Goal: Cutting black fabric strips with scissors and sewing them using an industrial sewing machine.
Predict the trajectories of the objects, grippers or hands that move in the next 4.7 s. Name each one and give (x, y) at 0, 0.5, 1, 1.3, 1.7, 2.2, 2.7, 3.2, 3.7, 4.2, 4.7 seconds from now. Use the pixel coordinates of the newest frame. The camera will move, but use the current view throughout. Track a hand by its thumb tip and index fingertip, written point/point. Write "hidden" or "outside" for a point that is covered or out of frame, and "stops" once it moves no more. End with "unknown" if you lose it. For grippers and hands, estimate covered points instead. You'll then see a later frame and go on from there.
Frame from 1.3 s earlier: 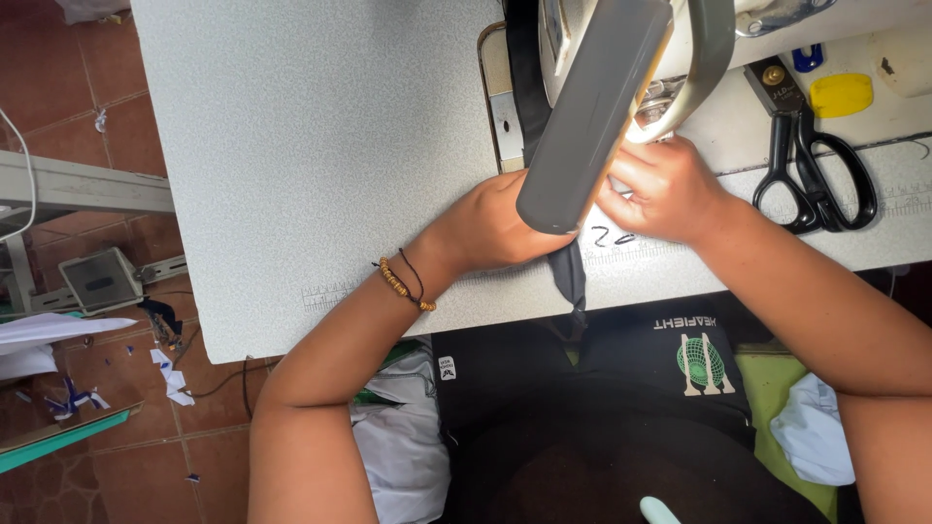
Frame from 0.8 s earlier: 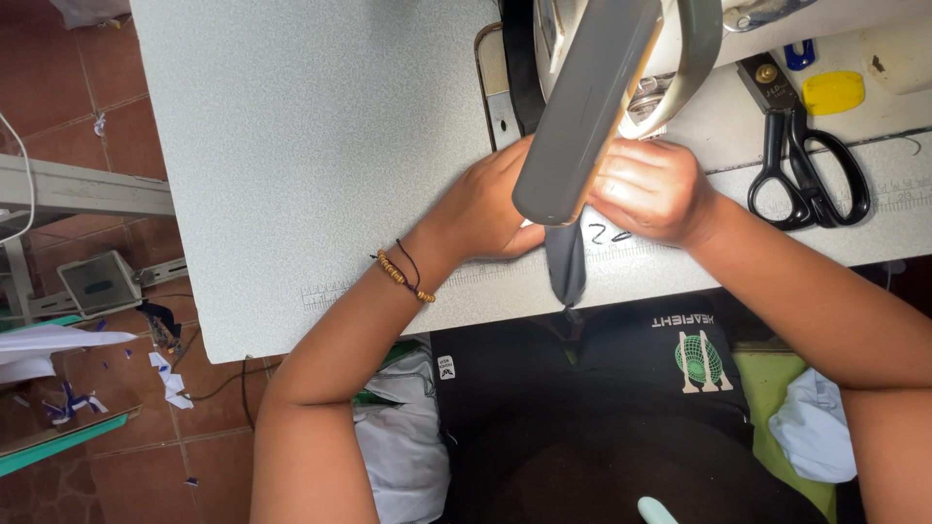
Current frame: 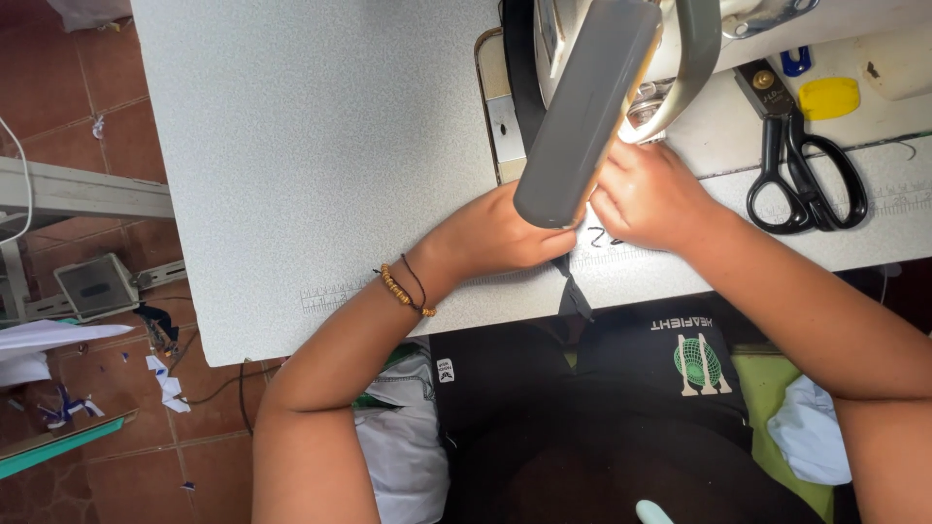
black fabric strip: (564, 266) (554, 251) (571, 256) (572, 258) (571, 239) (560, 243) (476, 296) (474, 281) (485, 268) (482, 273) (483, 277)
left hand: (571, 212)/(570, 229) (573, 205)/(564, 196) (576, 203)/(587, 206) (570, 213)/(586, 208) (566, 219)/(556, 172) (571, 242)/(539, 232) (492, 189)/(499, 150) (553, 187)/(520, 197) (538, 175)/(542, 138) (531, 170)/(519, 154) (534, 176)/(488, 201)
right hand: (600, 181)/(607, 183) (602, 167)/(602, 174) (581, 177)/(579, 183) (578, 182)/(580, 186) (570, 205)/(582, 205) (580, 189)/(583, 183) (547, 170)/(525, 158) (565, 157)/(561, 132) (557, 176)/(548, 156) (557, 167)/(541, 155) (556, 173)/(545, 163)

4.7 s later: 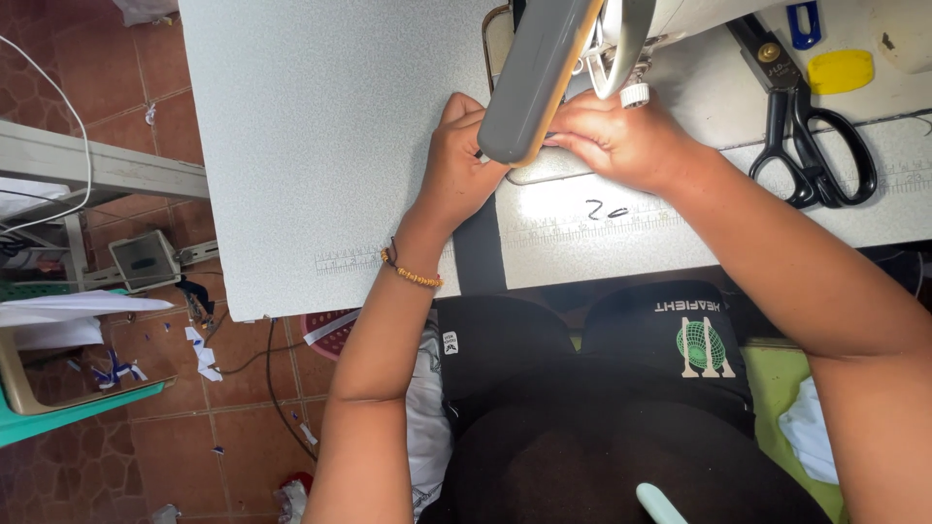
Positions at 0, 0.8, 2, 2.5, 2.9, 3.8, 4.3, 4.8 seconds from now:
black fabric strip: (479, 239) (481, 243) (486, 230) (482, 230) (507, 219) (555, 194) (553, 145) (534, 240)
blue thread snips: (804, 25) (804, 25) (804, 25) (804, 25) (804, 25) (804, 25) (709, 66) (621, 104)
left hand: (529, 141)/(484, 163) (543, 182)/(531, 158) (513, 112)/(517, 134) (527, 146)/(535, 142) (530, 156)/(527, 144) (532, 135)/(530, 133) (517, 178)/(539, 163) (511, 161)/(531, 158)
right hand: (553, 140)/(543, 131) (555, 176)/(571, 180) (567, 140)/(576, 145) (576, 154)/(585, 159) (577, 135)/(586, 126) (573, 140)/(585, 135) outside (623, 115)/(648, 117)

